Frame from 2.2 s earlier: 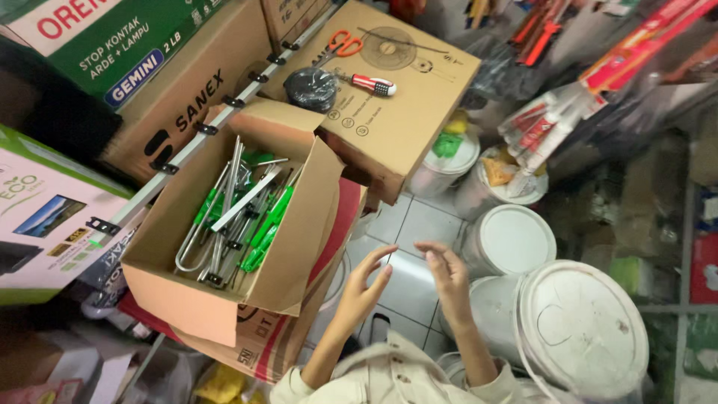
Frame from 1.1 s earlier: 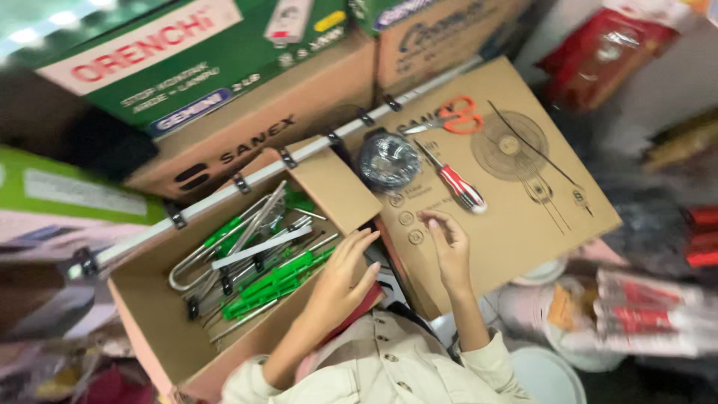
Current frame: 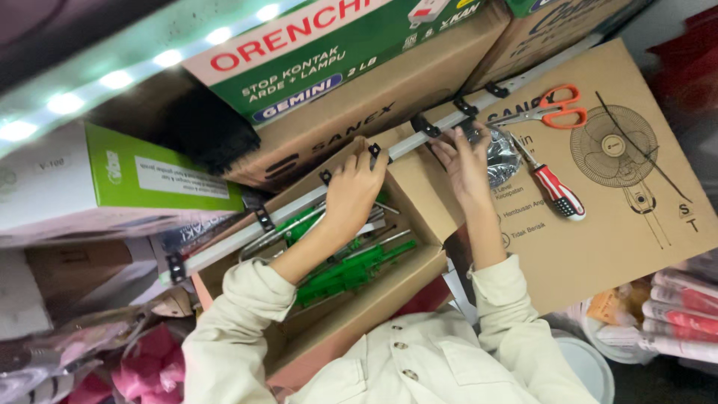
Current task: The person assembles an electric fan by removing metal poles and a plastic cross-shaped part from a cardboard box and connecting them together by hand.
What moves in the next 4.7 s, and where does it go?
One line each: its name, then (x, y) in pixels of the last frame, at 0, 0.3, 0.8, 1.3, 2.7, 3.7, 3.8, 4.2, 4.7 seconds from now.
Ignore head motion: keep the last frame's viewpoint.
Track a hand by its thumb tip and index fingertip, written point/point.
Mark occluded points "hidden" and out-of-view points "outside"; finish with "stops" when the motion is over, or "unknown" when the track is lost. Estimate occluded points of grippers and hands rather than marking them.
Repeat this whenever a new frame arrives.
long square metal pole with black clips: (350, 174) (360, 219) (396, 269) (410, 271) (330, 293) (364, 308) (350, 312) (336, 306) (335, 308)
left hand: (367, 178)/(380, 150) (348, 236)/(369, 210) (453, 272)/(448, 217) (421, 249)/(410, 248) (436, 259)/(454, 236) (533, 249)/(541, 232) (505, 246)/(516, 225) (424, 261)/(426, 239) (427, 270)/(415, 238)
right hand: (458, 131)/(471, 121) (478, 183)/(476, 172) (434, 253)/(447, 225) (561, 251)/(561, 228) (508, 238)/(506, 226) (602, 230)/(594, 212) (574, 225)/(564, 208) (477, 229)/(473, 216) (503, 219)/(496, 208)

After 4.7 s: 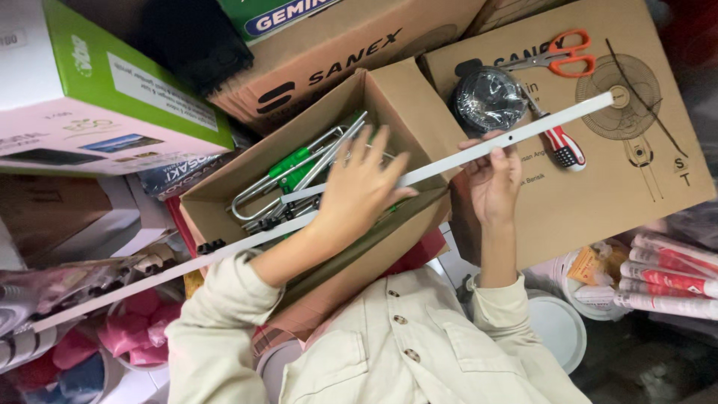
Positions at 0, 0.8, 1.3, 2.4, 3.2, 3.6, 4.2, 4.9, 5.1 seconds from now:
long square metal pole with black clips: (314, 218) (262, 245) (284, 223) (255, 234) (262, 239) (267, 238) (281, 235) (277, 231) (277, 229)
green plastic cross-shaped bracket: hidden hidden hidden hidden (462, 166) (455, 166) (437, 167) (428, 171) (436, 173)
left hand: (416, 193)/(404, 156) (381, 198)/(382, 179) (377, 181)/(366, 163) (365, 184)/(357, 170) (369, 195)/(362, 180) (378, 198)/(368, 180) (382, 202)/(374, 182) (425, 188)/(418, 161) (421, 186)/(417, 167)
right hand: (498, 149)/(491, 139) (445, 167)/(450, 147) (482, 169)/(491, 162) (380, 181)/(373, 149) (468, 176)/(466, 154) (461, 163)/(460, 133) (444, 160)/(440, 135) (431, 172)/(423, 144) (437, 168)/(439, 136)

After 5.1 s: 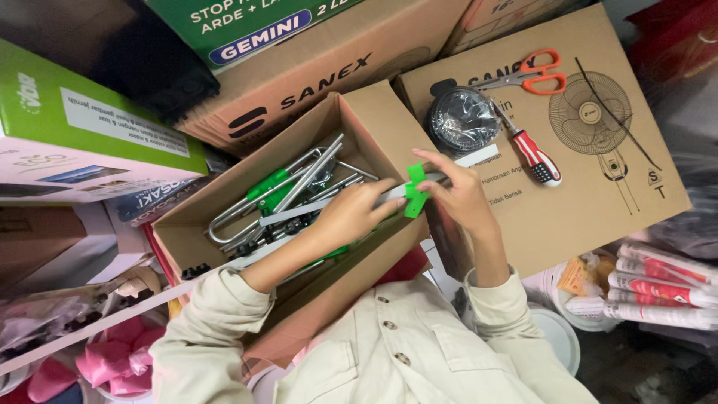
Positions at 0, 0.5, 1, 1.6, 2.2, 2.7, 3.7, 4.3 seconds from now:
long square metal pole with black clips: (258, 254) (261, 257) (260, 254) (256, 256) (260, 256) (258, 259) (243, 234) (238, 229)
green plastic cross-shaped bracket: (416, 191) (414, 190) (410, 187) (410, 190) (411, 190) (410, 190) (398, 147) (390, 135)
left hand: (401, 205)/(397, 186) (401, 200)/(398, 185) (403, 200)/(393, 186) (402, 202)/(397, 184) (405, 201)/(394, 187) (402, 196)/(387, 185) (381, 160)/(369, 169) (343, 179)/(336, 167)
right hand: (418, 186)/(418, 154) (415, 177)/(416, 159) (411, 179)/(408, 158) (414, 179)/(420, 178) (419, 180)/(421, 172) (417, 179)/(420, 173) (412, 134)/(419, 126) (404, 119)/(410, 113)

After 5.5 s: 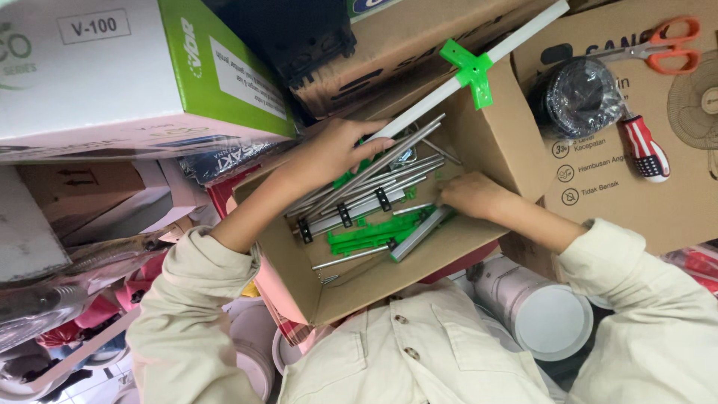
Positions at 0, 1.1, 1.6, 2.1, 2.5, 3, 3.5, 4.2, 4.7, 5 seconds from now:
long square metal pole with black clips: (309, 180) (314, 176) (313, 182) (314, 181) (309, 185) (312, 192) (324, 203) (343, 226) stops
green plastic cross-shaped bracket: (472, 72) (481, 71) (481, 77) (482, 76) (476, 82) (486, 100) (510, 129) (532, 177) (523, 185) (514, 183)
green plastic cross-shaped bracket: hidden hidden hidden hidden hidden (427, 176) (459, 206) (525, 150) (516, 159) (512, 165)
short square metal bar: (422, 232) (420, 208) stops
left hand: (388, 145)/(399, 125) (393, 146)/(403, 125) (397, 148)/(407, 129) (396, 147)/(403, 132) (393, 152)/(401, 137) (400, 162)/(409, 144) (408, 183)/(411, 155) (434, 204)/(433, 187) (486, 185)/(473, 190) (506, 155)/(490, 184)
right hand: (456, 202)/(441, 203) (417, 213)/(414, 191) (424, 157)/(403, 144) (432, 165)/(413, 145) (430, 170)/(422, 163) (445, 182)/(437, 168) (486, 208)/(483, 197) (544, 158)/(555, 149) (520, 173)/(534, 177) (508, 179)/(523, 181)

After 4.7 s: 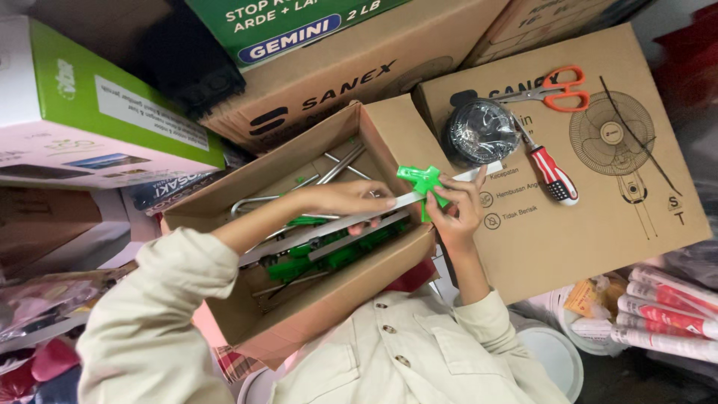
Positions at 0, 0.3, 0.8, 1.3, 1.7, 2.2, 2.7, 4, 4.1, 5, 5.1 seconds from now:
green plastic cross-shaped bracket: (430, 202) (422, 200) (407, 188) (411, 190) (409, 188) (405, 189) (405, 189) (402, 185) (402, 185) (411, 194) (412, 195)
green plastic cross-shaped bracket: (422, 180) (418, 184) (409, 181) (413, 185) (414, 193) (411, 195) (412, 196) (410, 193) (409, 193) (412, 190) (414, 187)
left hand: (393, 203)/(391, 210) (407, 175)/(402, 203) (396, 166)/(389, 193) (401, 170)/(406, 180) (403, 181)/(409, 186) (403, 181)/(407, 188) (404, 182)/(408, 186) (401, 173)/(408, 188) (401, 174)/(408, 187) (397, 191)/(393, 207) (400, 185)/(397, 207)
right hand: (429, 192)/(439, 194) (419, 198)/(430, 198) (413, 206)/(421, 195) (426, 189)/(440, 195) (421, 201)/(433, 168) (418, 204)/(432, 174) (417, 206)/(431, 175) (426, 189)/(434, 176) (426, 189)/(435, 176) (426, 184)/(434, 176) (428, 180)/(436, 171)

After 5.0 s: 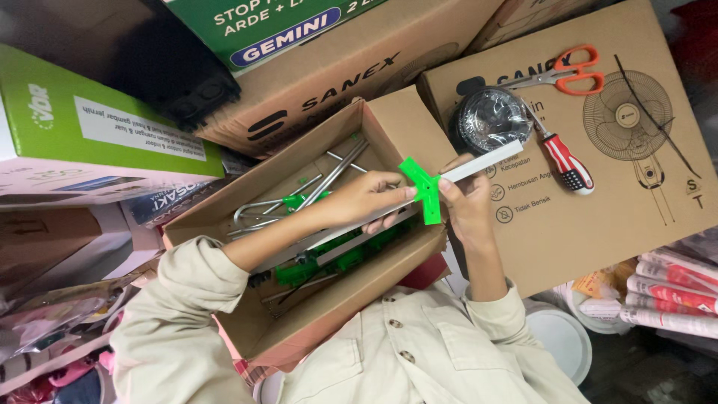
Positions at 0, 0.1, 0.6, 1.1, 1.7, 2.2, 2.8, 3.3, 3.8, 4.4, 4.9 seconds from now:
long square metal pole with black clips: (269, 263) (269, 265) (274, 263) (276, 264) (275, 260) (276, 255) (261, 252) (270, 252) (254, 250) (241, 246) (243, 246)
green plastic cross-shaped bracket: (425, 193) (426, 194) (432, 199) (436, 207) (425, 198) (425, 190) (414, 171) (423, 186) (412, 177) (397, 167) (391, 167)
green plastic cross-shaped bracket: (426, 189) (428, 185) (428, 184) (436, 195) (426, 190) (425, 183) (423, 180) (421, 177) (408, 168) (396, 160) (389, 160)
left hand: (412, 192)/(407, 208) (414, 185)/(411, 208) (416, 185)/(412, 213) (416, 192)/(410, 223) (427, 217)/(408, 172) (423, 207)/(419, 166) (399, 147)/(410, 164) (395, 208)/(391, 210) (393, 198)/(381, 193) (376, 190)/(368, 183) (359, 190)/(365, 179)
right hand: (440, 181)/(448, 172) (443, 177)/(450, 167) (442, 182)/(440, 167) (431, 199)/(430, 190) (424, 201)/(425, 181) (419, 194)/(427, 180) (418, 198)/(421, 164) (428, 192)/(435, 169) (446, 150)/(446, 142) (442, 199)/(445, 191) (386, 226)/(382, 195)

